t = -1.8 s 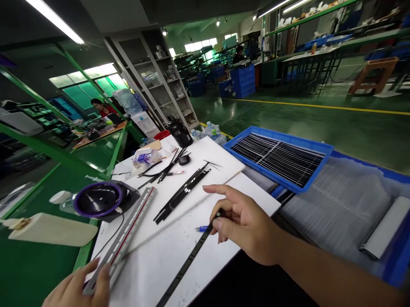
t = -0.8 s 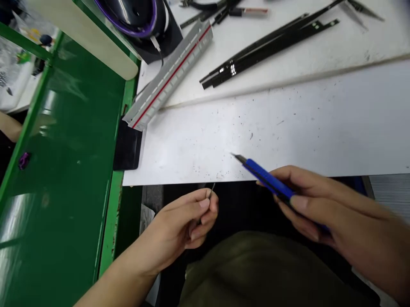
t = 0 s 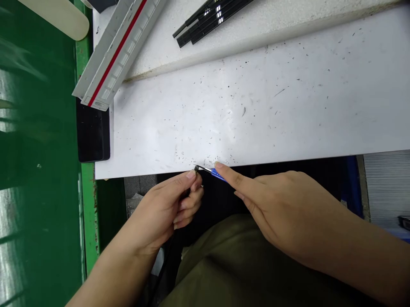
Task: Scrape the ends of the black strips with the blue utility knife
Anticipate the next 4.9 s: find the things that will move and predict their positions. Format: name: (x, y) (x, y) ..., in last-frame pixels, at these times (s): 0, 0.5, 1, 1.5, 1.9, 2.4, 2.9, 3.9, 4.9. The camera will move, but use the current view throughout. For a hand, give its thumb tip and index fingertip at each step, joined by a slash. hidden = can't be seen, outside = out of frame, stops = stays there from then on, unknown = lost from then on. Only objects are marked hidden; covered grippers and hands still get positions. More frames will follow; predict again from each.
black plastic strip: (183, 198) (179, 207) (170, 239) (170, 235) (169, 232) (177, 237) (184, 239) (184, 234) (180, 200)
blue utility knife: (221, 176) (218, 174) (220, 174) (219, 173) (218, 172) (220, 176) (218, 177) (213, 178) (231, 182)
left hand: (197, 172)/(195, 192) (199, 172)/(194, 194) (199, 172)/(192, 196) (199, 173)/(189, 198) (199, 173)/(187, 198) (199, 172)/(192, 195) (201, 171)/(199, 192) (201, 172)/(197, 196) (190, 176)/(184, 198)
right hand: (252, 197)/(216, 166) (261, 206)/(218, 167) (256, 196)/(219, 166) (257, 203)/(216, 166) (261, 209)/(217, 167) (263, 212)/(220, 170) (258, 212)/(219, 172) (250, 221)/(217, 175) (251, 201)/(224, 164)

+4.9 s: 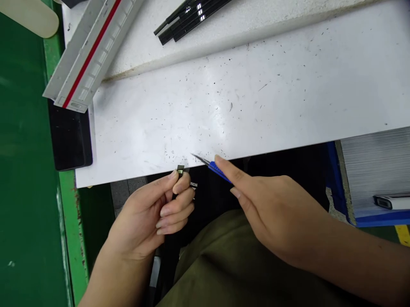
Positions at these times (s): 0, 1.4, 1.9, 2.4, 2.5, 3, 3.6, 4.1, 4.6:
black plastic strip: (173, 198) (168, 236) (168, 243) (167, 238) (166, 238) (162, 246) (162, 241) (160, 242) (183, 203)
blue utility knife: (222, 174) (231, 176) (230, 177) (229, 176) (230, 179) (224, 174) (227, 173) (233, 176) (226, 171)
left hand: (182, 173)/(176, 195) (195, 169)/(191, 190) (193, 171)/(191, 192) (192, 169)/(190, 190) (192, 168)/(189, 190) (190, 169)/(186, 189) (191, 169)/(186, 190) (191, 170)/(185, 191) (193, 169)/(192, 190)
right hand: (244, 193)/(215, 159) (249, 195)/(204, 166) (245, 195)/(206, 167) (245, 199)/(204, 167) (245, 202)/(203, 168) (245, 191)/(206, 162) (250, 193)/(205, 164) (248, 195)/(205, 167) (252, 189)/(210, 159)

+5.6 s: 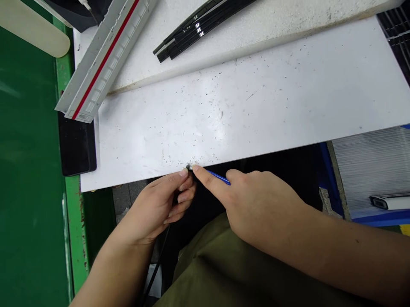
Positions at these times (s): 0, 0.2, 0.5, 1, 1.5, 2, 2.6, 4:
black plastic strip: (166, 237) (163, 242) (167, 216) (147, 271) hidden (160, 269) (154, 251) (171, 246)
blue utility knife: (221, 178) (222, 179) (229, 148) (215, 127) (191, 114) (191, 114) (215, 137) (192, 183)
left hand: (190, 170)/(186, 190) (186, 173)/(182, 194) (176, 175)/(194, 190) (160, 203)/(210, 229) unknown
right hand: (231, 198)/(196, 167) (232, 195)/(198, 168) (247, 164)/(208, 132) (229, 136)/(195, 118) unknown

